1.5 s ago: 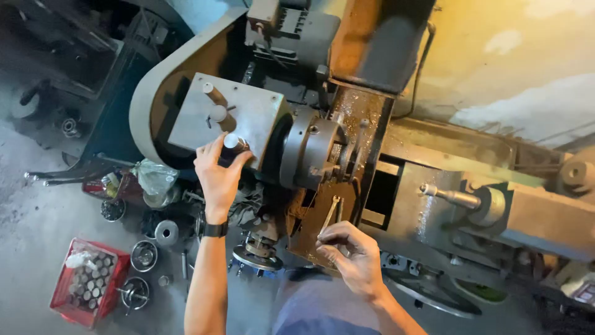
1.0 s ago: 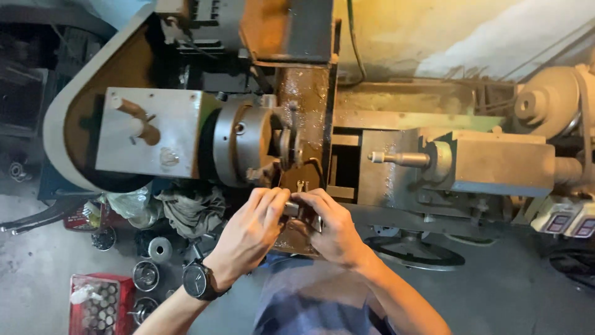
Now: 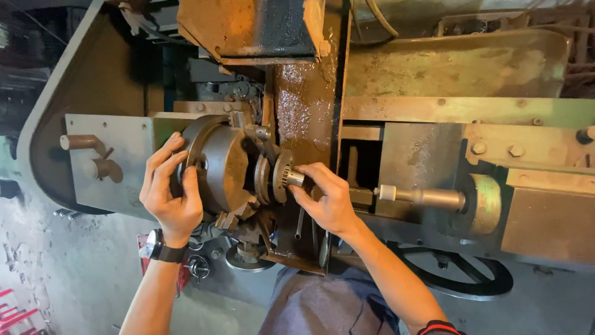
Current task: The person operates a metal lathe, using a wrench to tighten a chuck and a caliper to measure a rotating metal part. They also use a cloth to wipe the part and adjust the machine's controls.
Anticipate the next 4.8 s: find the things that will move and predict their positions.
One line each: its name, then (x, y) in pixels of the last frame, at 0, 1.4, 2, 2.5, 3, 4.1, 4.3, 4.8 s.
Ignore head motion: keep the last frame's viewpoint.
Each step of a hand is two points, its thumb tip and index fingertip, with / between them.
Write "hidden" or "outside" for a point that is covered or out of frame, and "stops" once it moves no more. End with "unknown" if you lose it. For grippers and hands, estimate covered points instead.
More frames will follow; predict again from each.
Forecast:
short steel cylinder with toothed end: (292, 177) (302, 181) (304, 174) (303, 176) (301, 180) (206, 253) stops
round lathe chuck: (221, 166) (220, 162) (216, 158) (210, 153) (206, 156) (249, 148) (252, 144) (228, 151)
left hand: (188, 165)/(184, 151) (281, 216)/(289, 187) (272, 203)/(285, 186) (270, 203)/(285, 185) (271, 207)/(283, 185) (211, 124)/(190, 106) (210, 126)/(192, 106) (194, 159)/(166, 135)
right hand: (293, 189)/(299, 169) (303, 120)/(274, 138) (286, 117)/(264, 141) (272, 128)/(263, 138) (274, 127)/(264, 140) (326, 242)/(337, 223) (320, 253)/(342, 239) (316, 251)/(334, 240)

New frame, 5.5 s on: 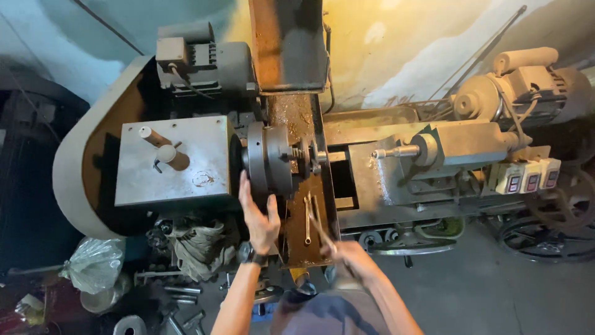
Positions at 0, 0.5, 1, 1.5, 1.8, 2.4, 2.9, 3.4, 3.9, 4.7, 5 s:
short steel cylinder with toothed end: (333, 156) hidden hidden hidden hidden hidden hidden (286, 152) (148, 200) (178, 176) (184, 175)
round lathe chuck: (272, 160) (273, 153) (273, 153) (273, 153) (273, 153) (273, 153) (273, 153) (273, 153) (273, 153) (273, 153) (276, 109)
long metal wrench: (325, 237) (311, 237) (310, 221) (308, 218) (302, 227) (306, 229) (329, 244) (322, 217) (323, 220) (324, 226) (324, 226)
left hand: (272, 195)/(247, 181) (319, 162)/(318, 151) (321, 165)/(315, 152) (317, 163)/(311, 155) (320, 164)/(314, 153) (327, 162)/(319, 154) (326, 170)/(318, 158) (284, 161)/(285, 139) (151, 201)/(138, 195) (194, 181)/(176, 171) (243, 140)/(236, 126)
right hand: (332, 253)/(324, 252) (315, 242)/(299, 239) (307, 224)/(296, 217) (309, 226)/(300, 223) (298, 226)/(291, 226) (304, 226)/(294, 226) (333, 260)/(329, 263) (320, 225)/(322, 221) (292, 223)/(293, 219) (412, 146)/(415, 146) (377, 44)/(378, 43)

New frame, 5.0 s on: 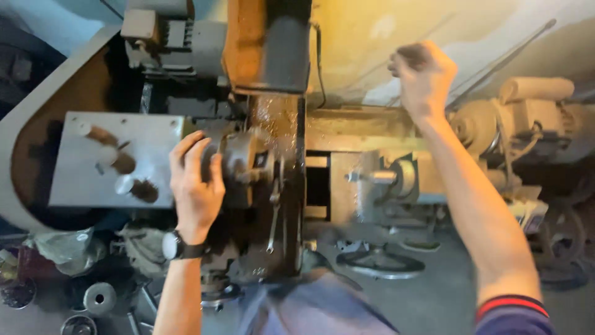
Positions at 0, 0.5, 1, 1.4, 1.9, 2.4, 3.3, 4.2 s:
round lathe chuck: (234, 166) (251, 136) (249, 139) (247, 141) (245, 148) (243, 156) (246, 168) (248, 163)
thin metal wire rod: hidden (335, 18) (319, 16) (318, 24) (321, 35) hidden hidden hidden
left hand: (217, 155)/(208, 141) (212, 162)/(211, 152) (215, 165)/(213, 157) (217, 162)/(216, 154) (217, 162)/(215, 154) (216, 165)/(213, 156) (225, 170)/(221, 161) (230, 144)/(217, 130)
right hand: (399, 55)/(400, 54) (329, 28)/(330, 29) (316, 27)/(316, 27) (318, 41)/(319, 38) (320, 51)/(322, 49) (313, 69)/(313, 63) (321, 70)/(322, 72) (423, 237)/(425, 231)

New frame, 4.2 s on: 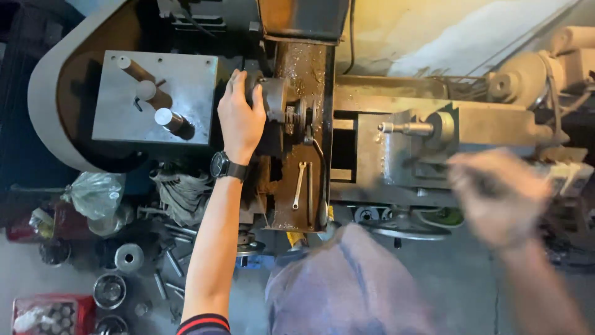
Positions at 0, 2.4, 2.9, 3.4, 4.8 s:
round lathe chuck: (271, 112) (258, 128) hidden hidden hidden
curved green chuck guard: (303, 20) hidden (266, 111) (252, 118) (252, 118)
grinding spindle carriage with motor and switches: (493, 128) (493, 128) (493, 128) (493, 128) (420, 135)
right hand: (453, 169)/(455, 163) (291, 214)/(294, 210) (310, 219)/(310, 215) (385, 245)/(384, 249) (433, 252)/(426, 259)

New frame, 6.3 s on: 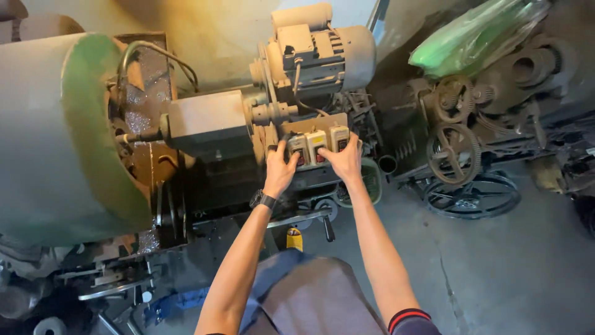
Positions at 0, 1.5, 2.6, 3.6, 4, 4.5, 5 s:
grinding spindle carriage with motor and switches: (208, 123) (207, 130) (200, 133) (207, 131) (204, 130) (211, 128) (210, 129)
left hand: (298, 155)/(284, 140) (241, 165)/(230, 142) (226, 169)/(212, 141) (238, 164)/(225, 139) (231, 167)/(218, 140) (237, 166)/(224, 139) (237, 164)/(225, 137)
right hand: (320, 150)/(343, 130) (335, 221)/(332, 228) (260, 252)/(269, 252) (306, 246)/(313, 246) (257, 253)/(260, 259) (309, 245)/(313, 249) (292, 249)/(298, 249)

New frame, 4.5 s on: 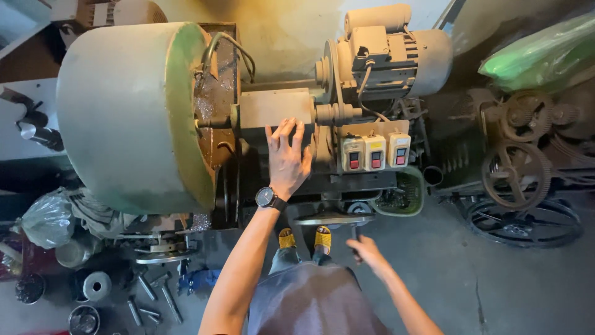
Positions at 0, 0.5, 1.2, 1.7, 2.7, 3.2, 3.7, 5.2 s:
large handwheel with crank handle: (335, 219) (334, 218) (338, 215) (337, 216) (330, 219) (364, 211) (364, 211) (336, 221)
grinding spindle carriage with motor and switches: (276, 113) (274, 114) (277, 111) (276, 112) (270, 115) (284, 112) (284, 112) (270, 131)
left hand: (305, 150)/(301, 123) (305, 149)/(301, 120) (307, 149)/(304, 119) (308, 150)/(303, 120) (308, 146)/(303, 120) (361, 189)/(366, 161) (358, 184)/(360, 159) (323, 214)/(319, 194)
right hand: (348, 241)/(351, 245) (328, 243)/(332, 244) (326, 242)/(327, 245) (355, 237)/(363, 234) (363, 235)/(357, 235) (390, 188)/(392, 178) (377, 188)/(381, 158) (344, 240)/(347, 236)

